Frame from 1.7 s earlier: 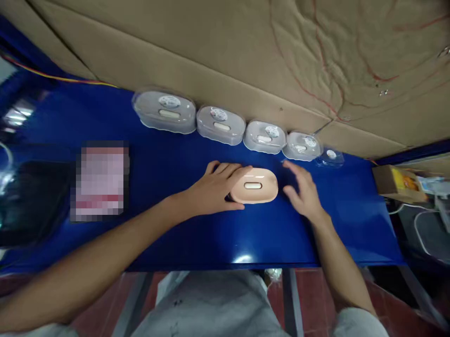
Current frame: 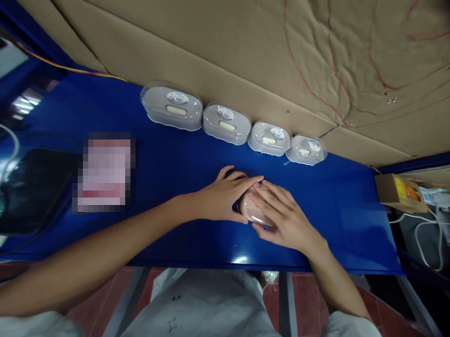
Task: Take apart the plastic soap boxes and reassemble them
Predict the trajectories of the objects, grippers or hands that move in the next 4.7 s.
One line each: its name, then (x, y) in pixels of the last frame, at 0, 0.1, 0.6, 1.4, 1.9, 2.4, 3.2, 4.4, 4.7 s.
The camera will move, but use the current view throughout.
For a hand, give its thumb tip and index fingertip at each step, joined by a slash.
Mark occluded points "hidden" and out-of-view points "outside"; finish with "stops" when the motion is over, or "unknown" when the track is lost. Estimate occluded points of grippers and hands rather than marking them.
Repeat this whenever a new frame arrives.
peach soap box body: (257, 207) (258, 205) (289, 190) (328, 175) (337, 165) stops
clear soap box lid: (257, 204) (258, 203) (289, 188) (329, 173) (339, 163) (340, 159) stops
clear soap box lid: (173, 104) (173, 104) (173, 104) (173, 104) (173, 104) (175, 106) (256, 195) (272, 177) (287, 170)
grey slotted soap tray: (173, 110) (173, 110) (173, 110) (173, 110) (173, 110) (174, 112) (252, 199) (262, 218) (264, 209)
left hand: (247, 222)/(264, 177) (248, 222)/(264, 178) (246, 214)/(262, 180) (246, 214)/(261, 186) (240, 191)/(253, 168) (203, 134)/(184, 98) (245, 217)/(265, 192) (241, 232)/(267, 197) (248, 226)/(267, 183)
right hand: (256, 222)/(251, 191) (255, 221)/(250, 190) (288, 204)/(285, 181) (338, 169)/(338, 170) (339, 174)/(337, 163) (317, 171)/(335, 157) (257, 218)/(269, 174) (275, 194)/(275, 171) (261, 237)/(262, 191)

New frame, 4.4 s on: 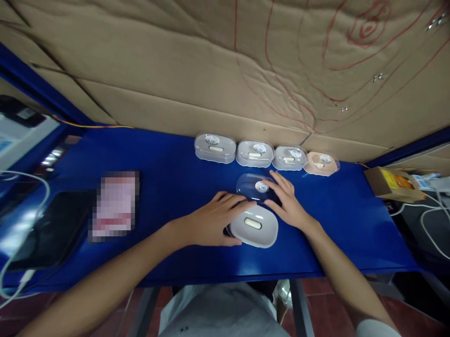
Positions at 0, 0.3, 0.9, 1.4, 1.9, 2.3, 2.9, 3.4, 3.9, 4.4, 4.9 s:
grey slotted soap tray: (254, 226) (253, 216) (255, 218) (264, 210) (252, 206) (254, 206) (266, 201) (264, 203) (257, 220) (258, 219) (255, 222)
cream soap box base: (253, 224) (253, 215) (250, 234) (234, 245) (246, 257) (251, 258) (254, 250) (257, 248) (258, 241) (257, 219) (257, 223)
left hand: (238, 243)/(257, 206) (244, 236)/(254, 192) (238, 238)/(256, 195) (210, 258)/(237, 220) (221, 288)/(243, 237) (233, 293)/(258, 240) (241, 268)/(263, 233) (247, 268)/(267, 235) (258, 250)/(271, 250) (253, 235)/(262, 222) (246, 240)/(263, 213)
right hand: (265, 202)/(262, 181) (256, 244)/(250, 200) (258, 233)/(253, 208) (266, 225)/(263, 205) (254, 230)/(250, 207) (255, 229)/(250, 204) (262, 220)/(262, 194) (262, 221)/(261, 196) (261, 238)/(253, 211) (260, 242)/(252, 210) (261, 246)/(251, 205)

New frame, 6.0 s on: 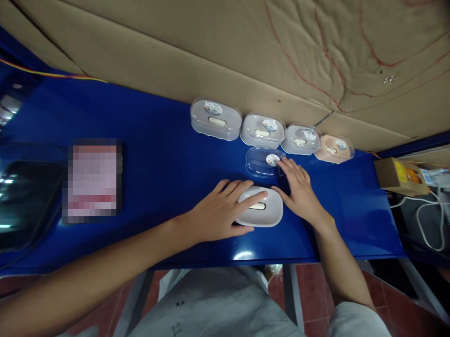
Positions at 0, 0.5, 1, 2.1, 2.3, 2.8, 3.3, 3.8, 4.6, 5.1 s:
clear soap box lid: (266, 162) (271, 169) (254, 184) (184, 147) (171, 132) (163, 102) (158, 100) stops
grey slotted soap tray: (259, 207) (257, 204) (253, 189) (185, 153) (171, 139) (164, 109) (159, 107) stops
clear soap box lid: (216, 117) (216, 117) (216, 117) (216, 117) (216, 117) (216, 117) (221, 119) (240, 174) (258, 189) (215, 134)
grey slotted soap tray: (216, 123) (216, 123) (216, 123) (216, 123) (216, 123) (216, 123) (221, 125) (240, 179) (254, 199) (251, 197)
left hand: (251, 226)/(264, 195) (247, 222)/(262, 184) (243, 207)/(247, 161) (170, 166)/(170, 134) (158, 150)/(162, 120) (152, 118)/(152, 91) (212, 145)/(219, 125) (227, 189)/(234, 185) (247, 211)/(258, 171) (204, 146)/(200, 122)
right hand: (273, 187)/(276, 161) (273, 185)/(279, 161) (264, 205)/(267, 178) (258, 206)/(255, 177) (257, 207)/(254, 178) (258, 208)/(252, 183) (258, 208)/(252, 183) (258, 207)/(263, 171) (263, 216)/(273, 175) (258, 211)/(263, 176)

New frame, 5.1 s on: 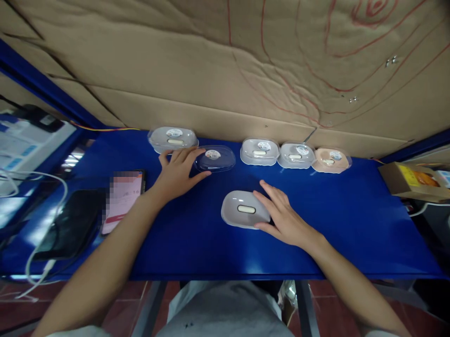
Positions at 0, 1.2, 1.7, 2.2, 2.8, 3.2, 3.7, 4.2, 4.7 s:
grey slotted soap tray: (246, 210) (248, 211) (248, 210) (246, 209) (247, 209) (248, 205) (261, 192) (273, 182) (249, 191)
cream soap box base: (246, 210) (246, 210) (245, 209) (242, 209) (242, 207) (239, 207) (238, 211) (238, 224) (239, 228)
left hand: (207, 169)/(203, 150) (236, 234)/(249, 192) (235, 231)/(246, 185) (239, 234)/(249, 189) (236, 226)/(248, 195) (241, 226)/(241, 181) (233, 227)/(242, 178) (233, 249)/(244, 212) (245, 229)/(252, 202)
right hand: (255, 223)/(254, 189) (253, 230)/(247, 203) (253, 228)/(247, 205) (254, 230)/(244, 210) (252, 229)/(243, 209) (259, 221)/(246, 203) (270, 207)/(264, 186) (275, 194)/(281, 176) (257, 209)/(254, 185)

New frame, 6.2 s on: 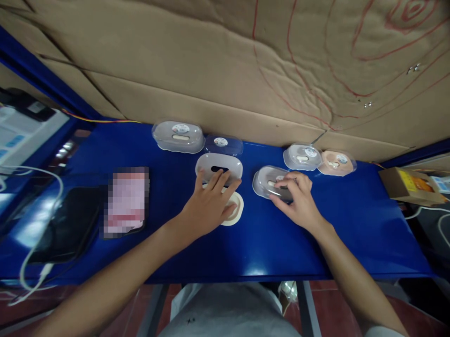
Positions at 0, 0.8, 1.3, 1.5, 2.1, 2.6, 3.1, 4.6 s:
cream soap box base: (226, 208) (217, 201) stops
clear soap box lid: (274, 182) (278, 221) (280, 184) (276, 182) (274, 179) (266, 155) stops
grey slotted soap tray: (273, 185) (274, 226) (275, 223) (276, 225) (275, 229) (276, 228) (272, 220) (270, 218)
left hand: (233, 200)/(240, 183) (256, 244)/(269, 207) (256, 237)/(262, 225) (255, 238)/(253, 235) (254, 242)/(253, 238) (254, 242)/(254, 234) (255, 238)/(252, 230) (259, 238)/(272, 217)
right hand: (270, 195)/(274, 183) (273, 238)/(265, 204) (275, 200)/(275, 177) (272, 200)/(272, 175) (276, 197)/(274, 201) (282, 185)/(276, 188) (274, 219)/(265, 194) (264, 245)/(259, 199)

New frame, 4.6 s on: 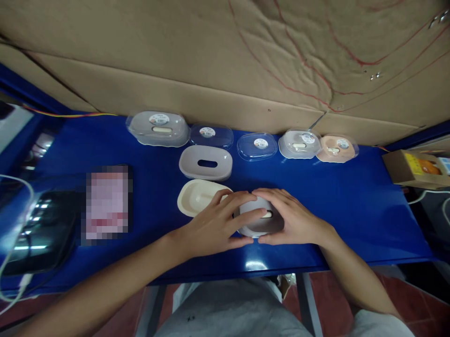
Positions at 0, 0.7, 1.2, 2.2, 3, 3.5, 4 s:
grey slotted soap tray: (261, 215) (271, 209) (278, 183) (257, 170) stops
cream soap box base: (264, 215) (259, 227) (260, 220) (258, 208) (256, 203) stops
grey soap box with clear lid: (300, 144) (300, 144) (300, 144) (300, 144) (296, 150) (294, 157) (296, 156)
left hand: (252, 235)/(264, 212) (244, 233)/(269, 215) (244, 234)/(270, 217) (246, 223)/(249, 207) (244, 218)/(248, 202) stops
right hand: (258, 241)/(251, 193) (273, 234)/(263, 188) (271, 198)/(270, 174) (289, 175)/(281, 165) (287, 171)/(294, 148) (292, 169)/(305, 150) (294, 167)/(309, 146)

